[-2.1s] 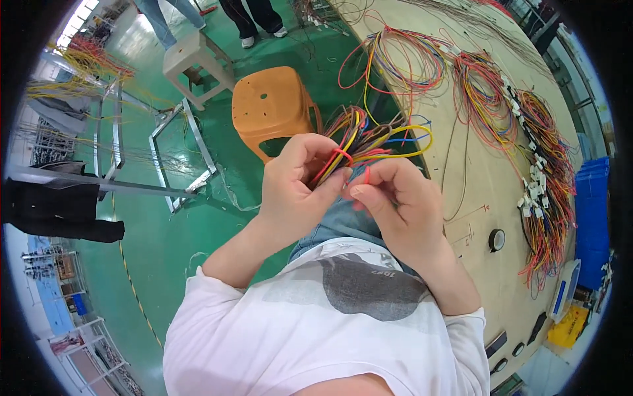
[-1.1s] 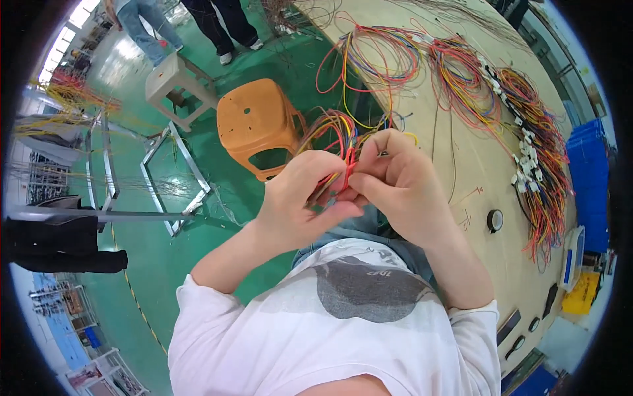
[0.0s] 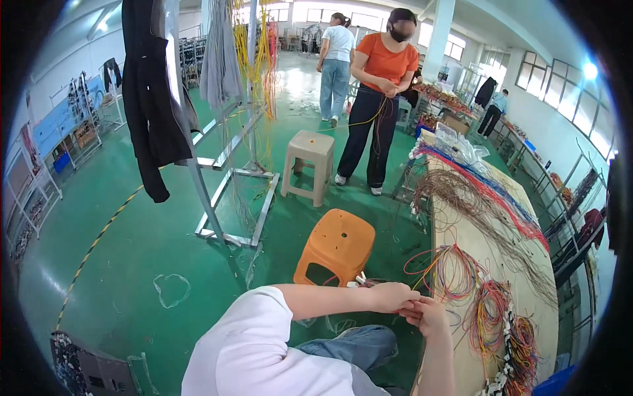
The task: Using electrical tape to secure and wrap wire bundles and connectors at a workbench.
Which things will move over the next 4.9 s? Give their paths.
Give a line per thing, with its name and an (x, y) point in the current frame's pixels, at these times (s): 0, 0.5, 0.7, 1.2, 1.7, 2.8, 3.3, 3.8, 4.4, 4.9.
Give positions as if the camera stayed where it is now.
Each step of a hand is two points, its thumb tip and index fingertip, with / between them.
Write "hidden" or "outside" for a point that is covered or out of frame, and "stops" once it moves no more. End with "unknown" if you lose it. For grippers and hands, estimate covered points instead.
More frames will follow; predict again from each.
coiled multicolored wire bundle: (396, 309) (400, 323) (399, 321) (398, 357) (423, 368) (482, 317) stops
coiled multicolored wire harness with white connectors: (450, 274) (450, 274) (450, 274) (450, 274) (450, 274) (450, 274) (450, 276) (467, 261) (496, 368) (431, 390)
left hand: (412, 304)/(412, 301) (415, 312)/(415, 306) (405, 326)/(401, 310) (410, 332)/(414, 339) (387, 368)/(385, 377) (458, 253)/(456, 249) (456, 249)/(453, 248) (493, 235)/(483, 234) (480, 369)/(488, 367) outside
right hand: (416, 300)/(410, 299) (439, 304)/(439, 305) (418, 325)/(421, 328) (480, 313)/(468, 324) (474, 372)/(452, 394) outside outside outside outside outside

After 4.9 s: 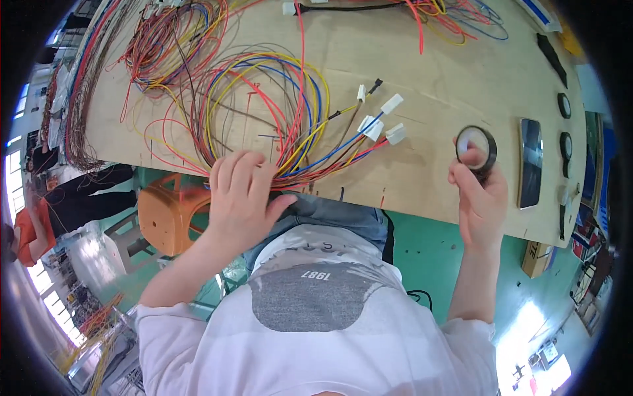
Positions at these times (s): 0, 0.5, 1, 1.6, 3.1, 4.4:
black electrical tape roll: (476, 150) (399, 130) (415, 168) (420, 222) (400, 226) (395, 223)
left hand: (288, 194)/(274, 169) (352, 164)/(353, 152) (380, 204)/(396, 191) (379, 198)/(390, 188) (381, 187)/(382, 186) (390, 178)/(382, 176)
right hand: (465, 167)/(466, 155) (408, 157)/(412, 142) (418, 187)/(427, 179) (401, 252)/(420, 237) (403, 199)/(401, 202) (403, 197)/(396, 207)

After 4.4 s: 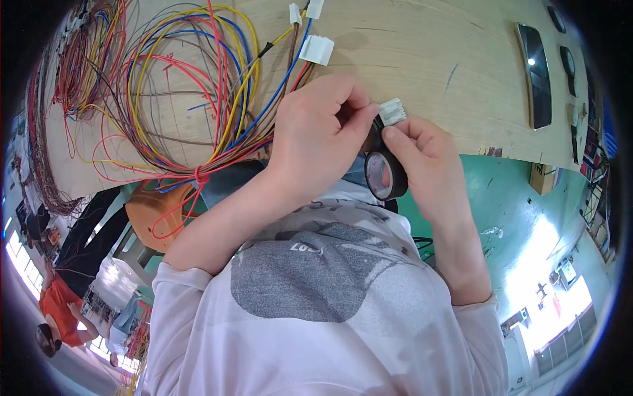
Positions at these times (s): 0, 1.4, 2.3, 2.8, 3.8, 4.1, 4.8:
coiled multicolored wire harness with white connectors: (188, 91) (178, 106) (178, 110) (179, 108) (162, 123) (164, 122) (175, 121)
black electrical tape roll: (384, 173) hidden (372, 153) (373, 88) (336, 237) (351, 245) (400, 210)
left hand: (369, 112)/(358, 111) (361, 117)/(344, 108) (369, 149)/(363, 114) (370, 145)/(359, 85) (354, 261)/(346, 176) (351, 245)/(346, 219) (388, 223)/(403, 188)
right hand: (391, 132)/(385, 145) (389, 109)/(388, 93) (390, 101)/(396, 117) (395, 117)/(396, 120) (396, 134)/(387, 141) (384, 138)/(376, 150) (373, 106)/(370, 125)

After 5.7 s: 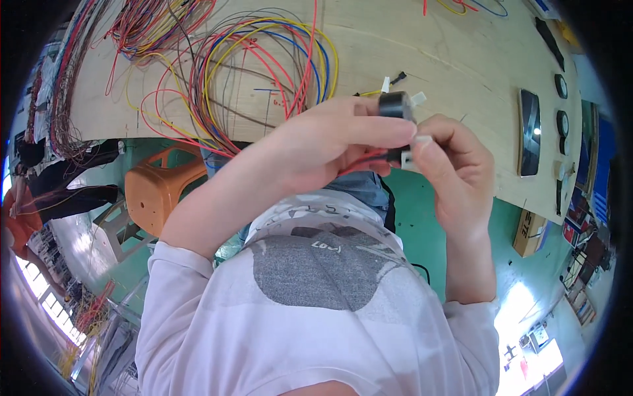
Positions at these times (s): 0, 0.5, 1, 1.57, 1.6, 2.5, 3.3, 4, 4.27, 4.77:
coiled multicolored wire harness with white connectors: (259, 84) (259, 85) (257, 88) (255, 92) (254, 92) (243, 88) (238, 88) (222, 90) (238, 85) (255, 75)
black electrical tape roll: (396, 109) (402, 200) (403, 120) (388, 185) (388, 182) (375, 147) (364, 185) (275, 81) (360, 152) (305, 66)
left hand: (415, 128)/(412, 129) (403, 208)/(414, 166) (409, 175)/(402, 129) (400, 168)/(396, 155) (401, 169)/(394, 153) (381, 177)/(377, 127) (373, 169)/(367, 157) (282, 92)/(327, 72) (366, 188)/(352, 102) (338, 86)/(344, 42)
right hand: (426, 143)/(417, 142) (441, 144)/(436, 144) (435, 147)/(435, 144) (432, 141)/(435, 145) (425, 140)/(429, 141) (424, 132)/(425, 107) (444, 118)/(434, 72) (413, 132)/(406, 136) (433, 109)/(422, 120) (438, 72)/(439, 59)

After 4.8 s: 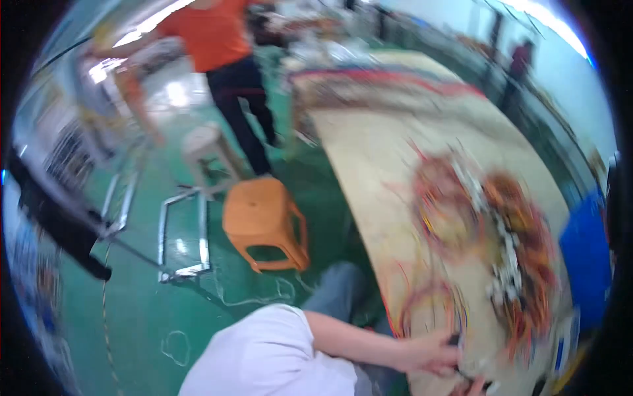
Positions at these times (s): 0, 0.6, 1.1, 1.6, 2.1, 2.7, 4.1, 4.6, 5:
coiled multicolored wire harness with white connectors: (432, 315) (423, 299) (416, 299) (424, 306) (433, 304) (438, 312) (445, 320) (444, 323) (435, 341)
black electrical tape roll: (455, 342) hidden hidden (465, 331) (446, 342) (445, 357) (437, 375) (458, 375) (471, 374)
left hand: (460, 361)/(470, 345) (447, 364)/(462, 339) (457, 344)/(459, 343) (461, 355)/(470, 337) (436, 365)/(457, 330) (437, 372)/(451, 339) (437, 368)/(442, 361) (430, 375)/(435, 372) (415, 360)/(419, 354)
right hand: (477, 376)/(482, 371) (457, 339)/(459, 340) (476, 347)/(469, 345) (476, 353)/(477, 353) (464, 362)/(460, 360) (470, 363)/(466, 362) (482, 366)/(479, 365) (425, 383)/(427, 379) (468, 395)/outside

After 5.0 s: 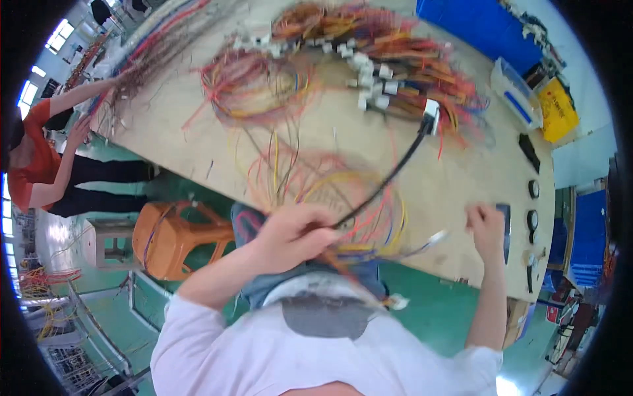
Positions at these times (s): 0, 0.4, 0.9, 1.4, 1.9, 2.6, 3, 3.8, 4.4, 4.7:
coiled multicolored wire harness with white connectors: (338, 206) (344, 177) (345, 187) (338, 272) outside (257, 78) stops
black electrical tape roll: (434, 197) (449, 185) (451, 188) (451, 188) (451, 188) (451, 188) (451, 188) (451, 188) (451, 188) hidden
loose wire harness with white connectors: (158, 226) (158, 226) (158, 226) (158, 226) (158, 226) (168, 233) (167, 264) (238, 359) (269, 301) (308, 249)
left hand: (337, 241)/(337, 232) (356, 235)/(363, 209) (328, 238)/(326, 220) (321, 301)/(315, 268) outside (185, 211)/(184, 216) (164, 265)/(177, 275) (248, 328)/(268, 333) (267, 224)/(269, 226) (302, 222)/(303, 222)
right hand: (457, 216)/(455, 218) (446, 200)/(452, 176) (371, 239)/(370, 227) (373, 260)/(341, 223) outside (114, 106)/(120, 129) (59, 215)/(91, 268) (291, 294)/(286, 277) (341, 267)/(340, 260) (375, 197)/(377, 194)

